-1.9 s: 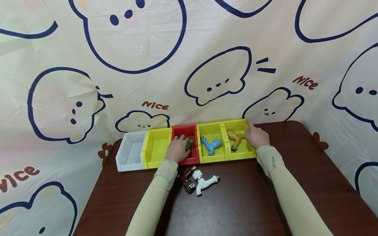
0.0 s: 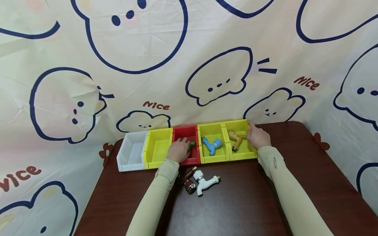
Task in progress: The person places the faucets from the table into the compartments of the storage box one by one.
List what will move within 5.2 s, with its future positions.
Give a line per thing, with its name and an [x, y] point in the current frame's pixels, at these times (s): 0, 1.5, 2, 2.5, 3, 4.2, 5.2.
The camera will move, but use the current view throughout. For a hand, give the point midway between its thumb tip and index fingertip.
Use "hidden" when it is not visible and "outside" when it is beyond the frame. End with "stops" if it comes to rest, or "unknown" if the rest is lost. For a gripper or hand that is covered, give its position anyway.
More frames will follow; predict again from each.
white faucet: [204, 184] [204, 184] [204, 184] [204, 184] [206, 184] [210, 182] [211, 176]
left hand: [186, 148] [188, 148] [192, 146] [203, 173] [205, 187] [210, 184] [212, 176]

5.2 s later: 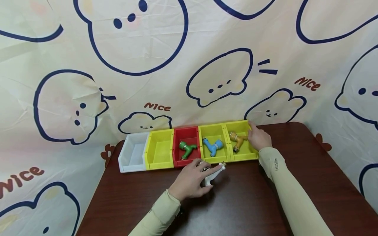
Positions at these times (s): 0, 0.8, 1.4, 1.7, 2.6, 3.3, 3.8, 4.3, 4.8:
white faucet: [212, 176] [196, 159] [183, 149] [176, 145] [164, 144] [165, 145] [167, 146] [167, 149] [167, 150]
left hand: [213, 177] [197, 160] [183, 150] [176, 146] [164, 143] [165, 144] [166, 146] stops

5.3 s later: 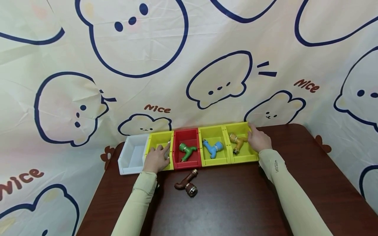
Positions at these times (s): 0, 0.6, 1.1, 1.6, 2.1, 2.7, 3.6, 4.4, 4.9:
left hand: [167, 151] [166, 153] [166, 154] [166, 154] [166, 154] [166, 154] [165, 147] [190, 180] [190, 187]

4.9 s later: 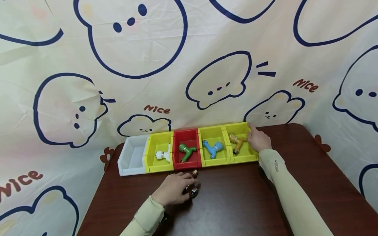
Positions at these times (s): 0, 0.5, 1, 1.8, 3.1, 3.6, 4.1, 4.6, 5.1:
brown faucet: [191, 189] [191, 188] [192, 189] [193, 189] [180, 165] [166, 155] [151, 149] [140, 149] [134, 151]
left hand: [190, 188] [187, 188] [188, 190] [189, 190] [177, 167] [164, 157] [150, 150] [139, 150] [131, 153]

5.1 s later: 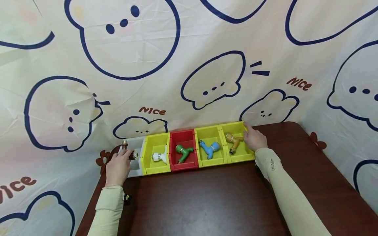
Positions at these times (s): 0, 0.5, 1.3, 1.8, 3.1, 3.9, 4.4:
brown faucet: [130, 153] [130, 157] [131, 159] [132, 159] [134, 160] stops
left hand: [127, 155] [126, 158] [129, 160] [129, 161] [131, 161] stops

